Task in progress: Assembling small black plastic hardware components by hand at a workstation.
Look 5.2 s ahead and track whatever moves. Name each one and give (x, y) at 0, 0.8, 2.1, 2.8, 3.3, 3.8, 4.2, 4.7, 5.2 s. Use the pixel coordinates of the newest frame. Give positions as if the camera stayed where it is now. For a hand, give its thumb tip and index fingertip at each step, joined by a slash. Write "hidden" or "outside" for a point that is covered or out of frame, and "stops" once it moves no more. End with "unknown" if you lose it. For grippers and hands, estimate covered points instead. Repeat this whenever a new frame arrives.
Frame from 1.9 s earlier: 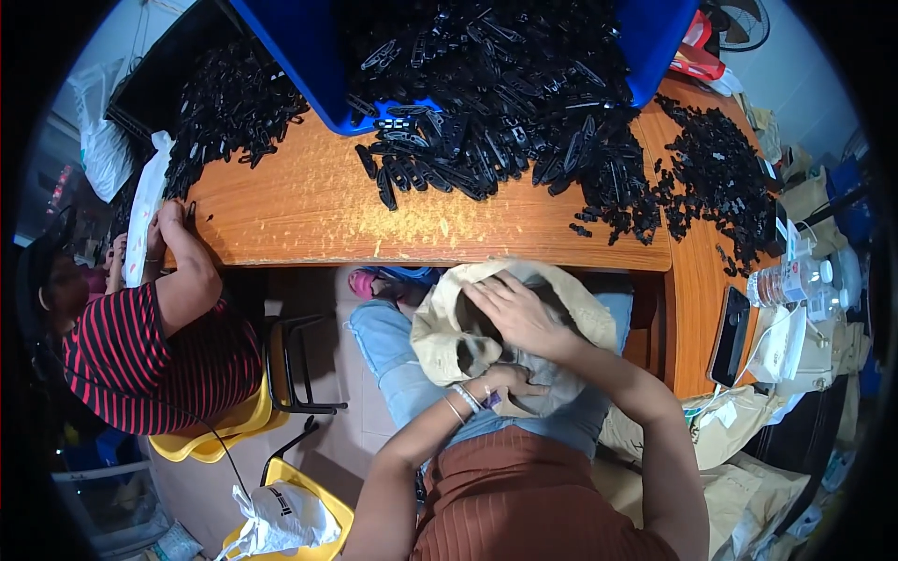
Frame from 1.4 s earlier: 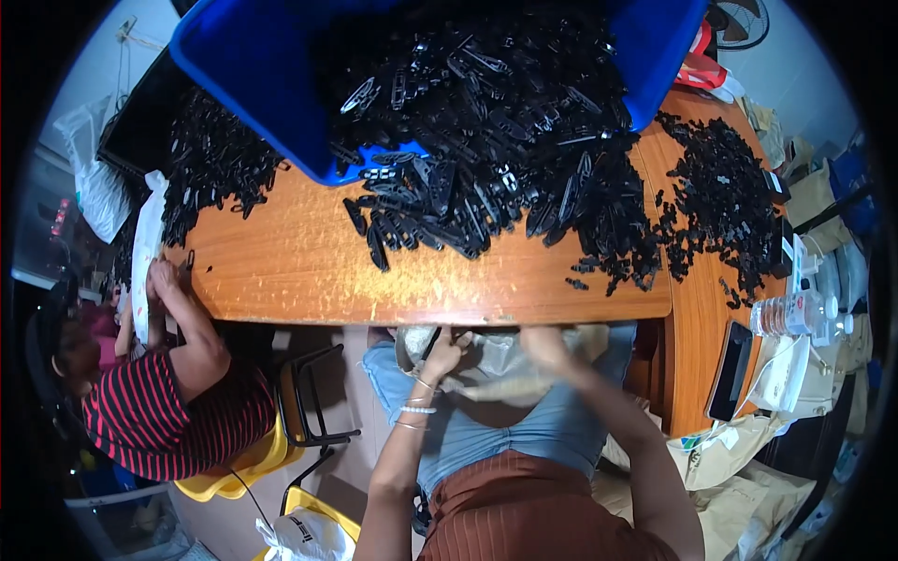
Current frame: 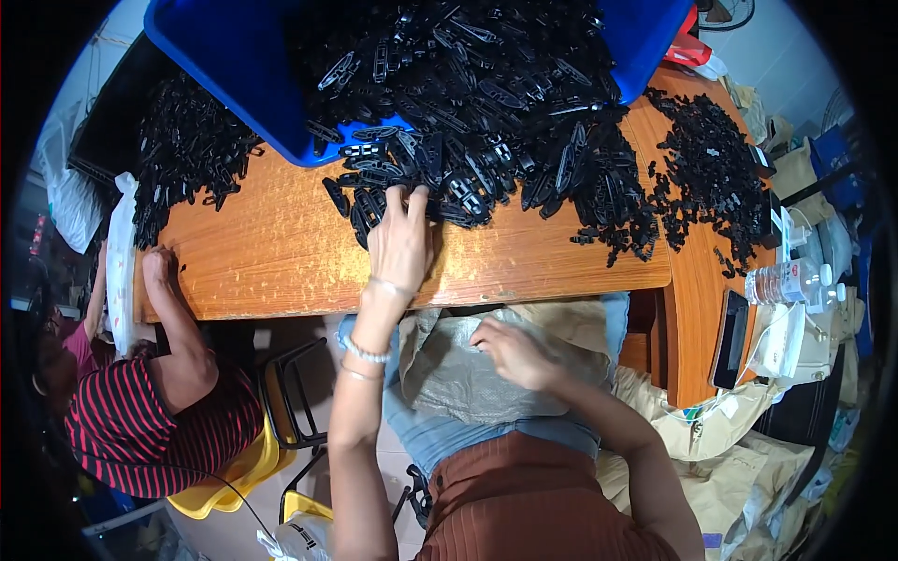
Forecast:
black oval plastic shell: hidden hidden hidden hidden (440, 220) (442, 223) (498, 319) (496, 331) (505, 357)
small black plastic clip: hidden hidden hidden (449, 283) (469, 285) (489, 281) (508, 313) (513, 330) hidden
left hand: (430, 224)/(425, 205) (511, 380)/(501, 388) (457, 325)/(462, 321) (438, 183)/(412, 158) (461, 208)/(448, 203) (453, 234)/(432, 231) (502, 336)/(487, 322) (505, 341)/(503, 325) (508, 358)/(507, 339)
right hand: (490, 339)/(480, 334) (502, 286)/(497, 287) (554, 320)/(548, 310) (470, 284)/(464, 275) (485, 287)/(483, 277) (503, 288)/(504, 280) (513, 326)/(513, 317) (531, 333)/(529, 323) (523, 362)/(515, 351)

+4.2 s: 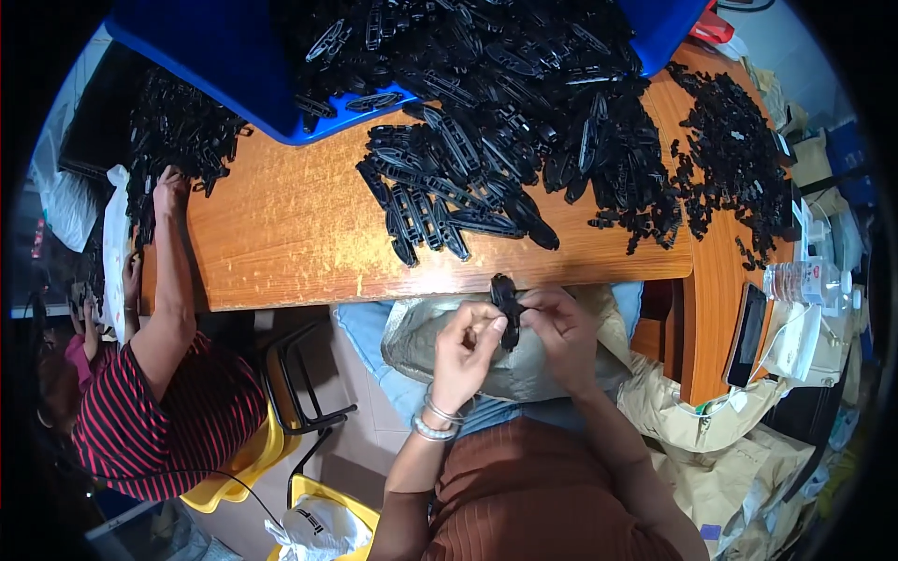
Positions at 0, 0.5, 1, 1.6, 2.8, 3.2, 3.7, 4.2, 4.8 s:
black oval plastic shell: (505, 310) (503, 323) (513, 346) hidden hidden hidden hidden hidden hidden
small black plastic clip: (516, 303) (522, 322) hidden hidden hidden hidden hidden hidden hidden
left hand: (509, 327)/(493, 313) (513, 334)/(511, 316) (515, 348)/(515, 328) (519, 331)/(520, 330) (552, 325)/(553, 312) (556, 338)/(555, 327) (561, 346)/(557, 337) (555, 345)/(548, 337) (550, 349)/(545, 341)
right hand: (521, 318)/(522, 307) (541, 326)/(540, 316) (531, 353)/(523, 340) (523, 329)/(524, 328) (583, 310)/(574, 233) (587, 323)/(570, 240) (583, 331)/(614, 236) (571, 333)/(635, 254) (564, 318)/(618, 235)

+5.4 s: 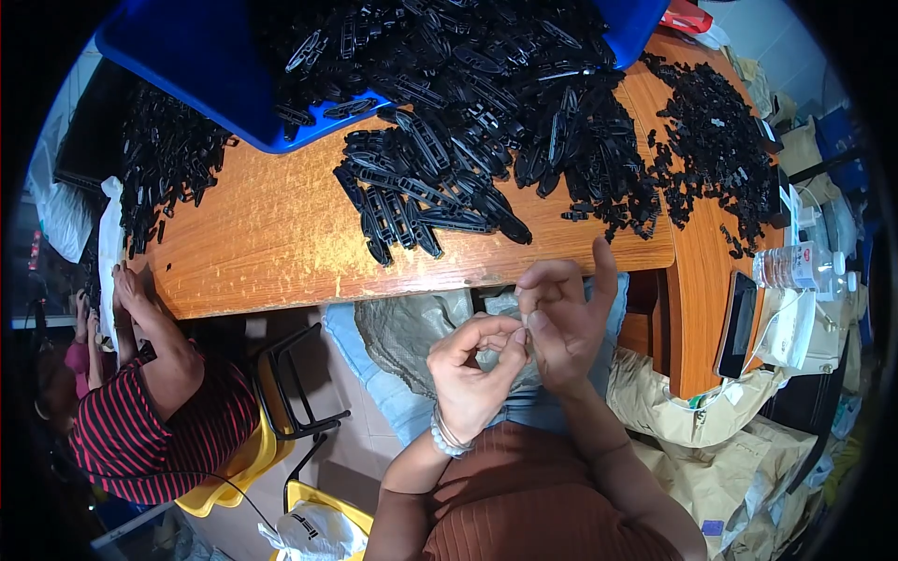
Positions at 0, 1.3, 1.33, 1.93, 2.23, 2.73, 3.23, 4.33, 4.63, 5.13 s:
beige woven sack: (456, 341) (507, 345) (504, 341) (486, 346) stops
black oval plastic shell: hidden hidden hidden (445, 210) (462, 262) (518, 277) (503, 300) hidden hidden hidden
small black plastic clip: (574, 216) (574, 216) (574, 216) (572, 223) (549, 250) (527, 268) (521, 296) hidden hidden hidden
black oval plastic shell: (509, 224) (509, 224) (509, 224) (509, 224) (509, 224) (509, 224) (509, 224) (515, 224) (521, 221) (508, 281)
small black plastic clip: hidden hidden hidden hidden hidden hidden hidden (579, 207) (578, 218) (525, 279)
left hand: (520, 336)/(516, 328) (506, 394)/(490, 388) (502, 389)/(488, 383) (444, 239)/(448, 209) (468, 270)/(446, 252) (503, 300)/(497, 265) (504, 312)/(495, 288) (488, 234)/(506, 200) (505, 232)/(510, 206) (517, 296)/(519, 270)
right hand: (532, 316)/(602, 233) (573, 303)/(573, 297) (565, 307)/(564, 301) (573, 226)/(570, 215) (566, 247)/(556, 234) (542, 275)/(540, 260) (540, 294)/(535, 283) (586, 211)/(587, 203) (587, 218)/(586, 210) (538, 284)/(534, 269)

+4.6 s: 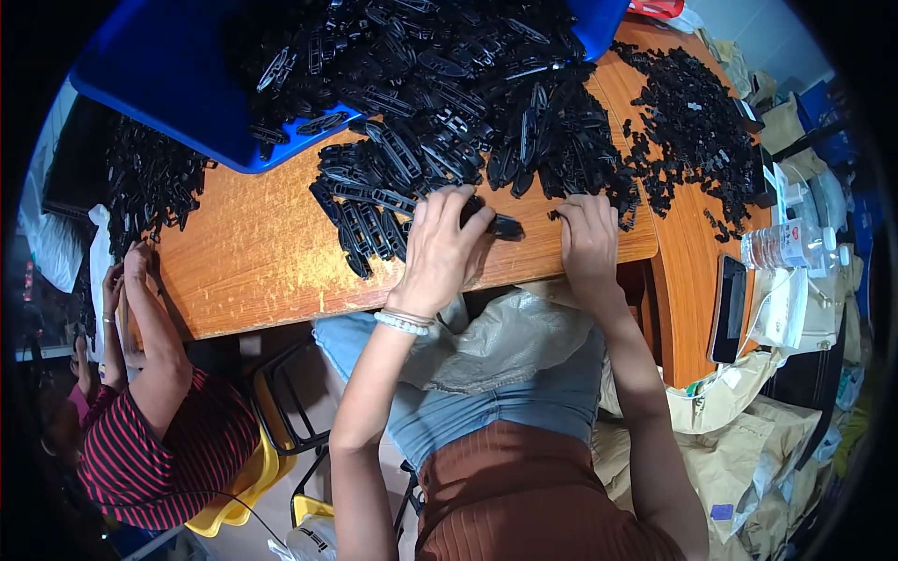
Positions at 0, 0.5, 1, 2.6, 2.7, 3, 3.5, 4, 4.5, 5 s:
black oval plastic shell: (494, 224) (484, 286) (483, 305) hidden hidden hidden hidden hidden hidden hidden
small black plastic clip: (556, 215) (502, 282) (502, 301) hidden hidden hidden hidden hidden hidden hidden
black oval plastic shell: (436, 229) (436, 229) (436, 229) (503, 317) (502, 315) (490, 314) (487, 312) (491, 313) (458, 343) hidden
small black plastic clip: hidden hidden hidden (506, 279) (503, 282) (506, 310) (501, 308) hidden hidden hidden
black oval plastic shell: hidden (459, 199) (459, 199) (459, 199) (459, 199) (459, 199) (459, 199) (459, 199) (468, 193) (478, 283)
small black plastic clip: hidden hidden hidden (559, 242) (559, 242) (559, 242) (559, 242) (559, 242) (549, 253) (537, 264)
left hand: (481, 235)/(484, 209) (497, 299)/(497, 273) (486, 317)/(487, 300) (495, 313)/(484, 279) (496, 315)/(485, 276) (497, 328)/(489, 297) (496, 323)/(488, 301) (483, 316)/(478, 299) (467, 218)/(478, 192) (492, 295)/(475, 269)
right hand: (564, 215)/(563, 206) (516, 286)/(510, 271) (508, 316)/(500, 291) (532, 293)/(526, 282) (528, 296)/(521, 286) (527, 311)/(522, 303) (526, 316)/(516, 304) (518, 316)/(511, 297) (560, 228)/(563, 214) (557, 265)/(545, 251)

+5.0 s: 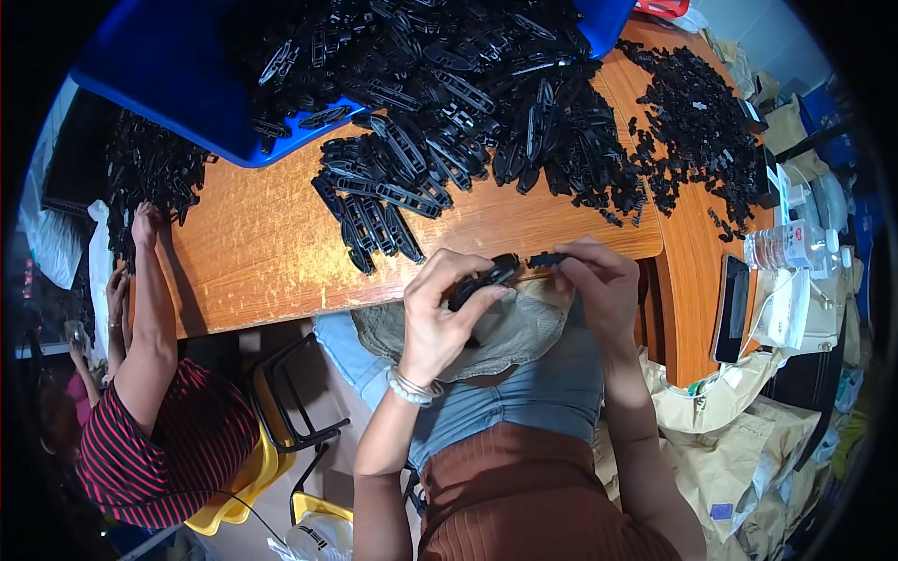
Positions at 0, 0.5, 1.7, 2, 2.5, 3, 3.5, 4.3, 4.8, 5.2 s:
beige woven sack: (474, 332) (474, 332) (474, 332) (474, 332) (481, 364) (486, 365) (502, 344) (512, 348) stops
black oval plastic shell: (484, 279) (504, 303) (475, 322) (484, 319) (484, 340) (485, 355) (485, 366) stops
small black plastic clip: (544, 261) (508, 296) (491, 319) hidden hidden hidden hidden hidden hidden hidden
small black plastic clip: hidden hidden hidden hidden hidden hidden hidden (603, 215) (546, 236) (548, 238)
left hand: (497, 291)/(480, 265) (499, 314)/(488, 266) (484, 325)/(475, 310) (476, 367)/(463, 319) (475, 433)/(489, 416) (435, 430)/(424, 419) (487, 351)/(474, 337) (592, 170)/(586, 129) (594, 178)/(582, 144) (559, 193)/(570, 167)
right hand: (563, 261)/(552, 247) (522, 290)/(514, 279) (500, 328)/(497, 305) (517, 321)/(516, 298) (532, 362)/(514, 331) (569, 344)/(575, 335) (543, 331)/(539, 315) (606, 221)/(609, 210) (556, 241)/(556, 230) (554, 239)/(554, 231)

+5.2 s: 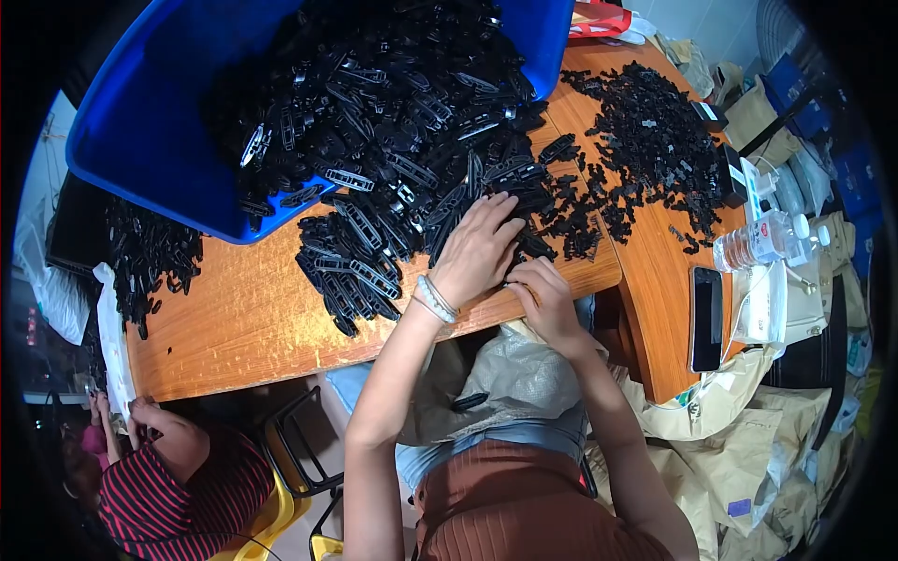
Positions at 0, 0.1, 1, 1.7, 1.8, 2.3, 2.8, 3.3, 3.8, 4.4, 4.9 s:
black oval plastic shell: (516, 231) (518, 231) (467, 341) (459, 350) (464, 356) hidden hidden hidden hidden hidden hidden
small black plastic clip: (508, 285) (508, 284) (474, 335) (475, 346) hidden hidden hidden hidden hidden hidden hidden
black oval plastic shell: hidden hidden hidden hidden hidden (379, 307) (419, 315) (442, 340) (468, 379) hidden hidden
small black plastic clip: hidden hidden hidden hidden hidden (492, 270) (474, 297) (456, 336) hidden hidden hidden
black oval plastic shell: hidden hidden (357, 292) (357, 292) (357, 292) (357, 292) (357, 292) (357, 292) (357, 292) (402, 308) (424, 341)
small black plastic clip: hidden hidden hidden hidden hidden hidden hidden hidden hidden (507, 270) (464, 327)
left hand: (513, 243)/(519, 217) (513, 241)/(519, 219) (468, 349)/(446, 308) (462, 360)/(455, 347) (464, 364)/(462, 347) (386, 322)/(388, 298) (418, 318)/(394, 310) (450, 347)/(445, 329) (428, 335)/(429, 315) (427, 310)/(408, 290) (457, 341)/(456, 318)
right hand: (514, 285)/(513, 277) (514, 285)/(513, 277) (488, 336)/(485, 328) (484, 359)/(478, 345) (484, 365)/(476, 348) (505, 279)/(503, 269) (492, 307)/(489, 298) (474, 336)/(463, 330) (510, 337)/(504, 326) (523, 282)/(519, 276) (480, 329)/(473, 321)

